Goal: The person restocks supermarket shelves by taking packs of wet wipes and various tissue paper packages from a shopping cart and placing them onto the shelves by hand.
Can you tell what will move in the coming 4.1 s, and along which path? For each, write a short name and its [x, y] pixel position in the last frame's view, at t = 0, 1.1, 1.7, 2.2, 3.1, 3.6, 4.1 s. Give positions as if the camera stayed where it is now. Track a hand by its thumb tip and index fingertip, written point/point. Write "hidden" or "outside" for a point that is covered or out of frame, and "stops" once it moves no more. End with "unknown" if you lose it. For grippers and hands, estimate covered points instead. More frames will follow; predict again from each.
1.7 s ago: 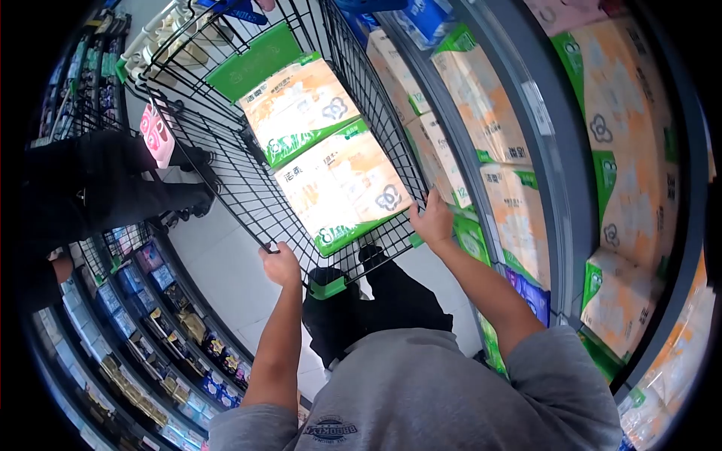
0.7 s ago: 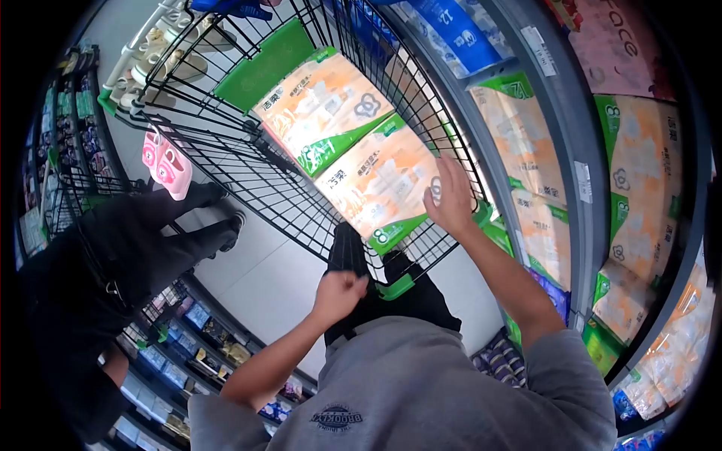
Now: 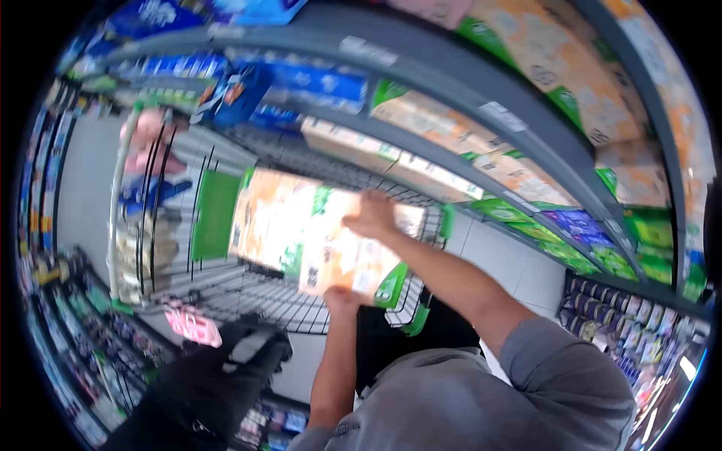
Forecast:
orange and green tissue pack: [355, 246] [622, 168] [610, 152] [610, 146] [630, 152] stops
left hand: [342, 284]/[344, 273] [576, 132]/[567, 108] [597, 130]/[582, 104] [581, 131]/[564, 96] [316, 359]/[312, 350] [279, 290]/[274, 282] [267, 255]/[273, 254]
right hand: [346, 220]/[364, 196] [648, 215]/[660, 198] [617, 177]/[618, 170] [618, 186]/[619, 167] [565, 120]/[572, 94] [397, 190]/[393, 155] [312, 200]/[315, 175]

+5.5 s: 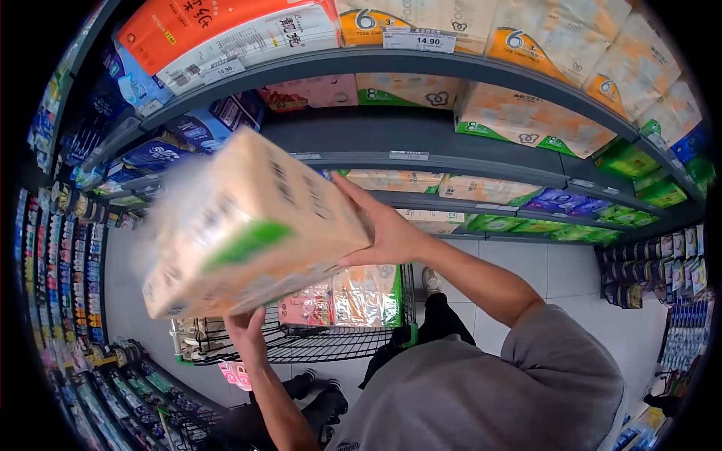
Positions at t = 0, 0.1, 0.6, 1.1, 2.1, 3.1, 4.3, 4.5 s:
black wire shopping cart with green trim: [305, 321] [305, 321] [305, 321] [305, 321] [305, 321] [297, 302] [305, 308] [305, 308]
orange and green tissue pack: [254, 225] [283, 262] [372, 136] [418, 115] [415, 97] stops
left hand: [260, 310]/[239, 293] [264, 277]/[249, 261] [307, 156]/[304, 146] [355, 91]/[355, 89] [341, 234]/[336, 225] [312, 343]/[311, 340] [361, 320]/[366, 310] [361, 325]/[365, 313]
right hand: [344, 259]/[340, 175] [360, 240]/[358, 158] [433, 134]/[441, 99] [452, 124]/[456, 121] [459, 238]/[456, 231] [408, 321]/[410, 307] [361, 276]/[366, 258] [351, 274]/[356, 258]

